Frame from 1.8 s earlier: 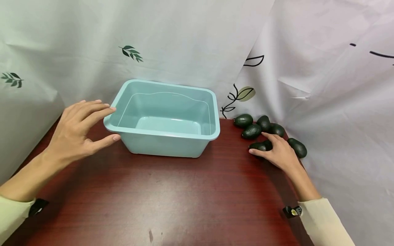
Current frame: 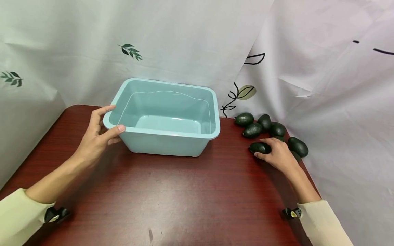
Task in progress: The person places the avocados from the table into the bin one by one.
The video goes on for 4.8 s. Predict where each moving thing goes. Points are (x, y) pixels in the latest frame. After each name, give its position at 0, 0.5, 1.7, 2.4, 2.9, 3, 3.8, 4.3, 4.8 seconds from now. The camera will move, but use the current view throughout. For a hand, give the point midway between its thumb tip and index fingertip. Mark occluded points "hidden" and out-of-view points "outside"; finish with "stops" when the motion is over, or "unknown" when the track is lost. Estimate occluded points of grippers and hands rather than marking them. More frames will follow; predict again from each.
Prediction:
dark green avocado: (260, 148) (258, 148) (255, 147) (251, 143) (249, 142) (249, 142) (248, 136) (246, 129) (243, 123)
right hand: (257, 148) (255, 146) (253, 146) (249, 143) (247, 143) (247, 142) (247, 135) (245, 129) (242, 123)

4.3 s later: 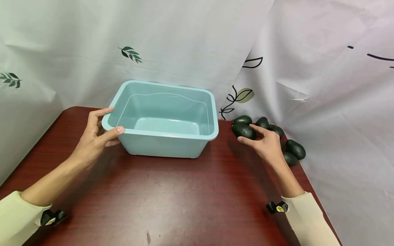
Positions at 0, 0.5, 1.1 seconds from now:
dark green avocado: (244, 131) (241, 126) (239, 116)
right hand: (243, 131) (240, 126) (238, 115)

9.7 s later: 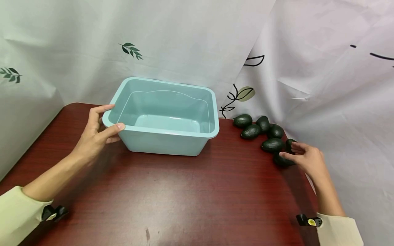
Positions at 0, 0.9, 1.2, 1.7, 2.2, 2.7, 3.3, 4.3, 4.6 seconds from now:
dark green avocado: (284, 159) (284, 157) (285, 156) (286, 152) (290, 143) (284, 138) (274, 129) (250, 119) (245, 117)
right hand: (286, 150) (287, 157) (285, 156) (287, 153) (289, 144) (285, 138) (274, 129) (250, 118) (244, 115)

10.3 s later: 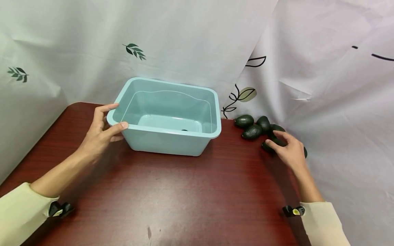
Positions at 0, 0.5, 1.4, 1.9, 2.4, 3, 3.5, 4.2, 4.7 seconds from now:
dark green avocado: (273, 145) (274, 145) (271, 145) (271, 144) (265, 140) (263, 137) (254, 134) (243, 128) (238, 123)
right hand: (270, 136) (271, 140) (270, 144) (270, 144) (266, 139) (263, 138) (254, 134) (243, 129) (237, 123)

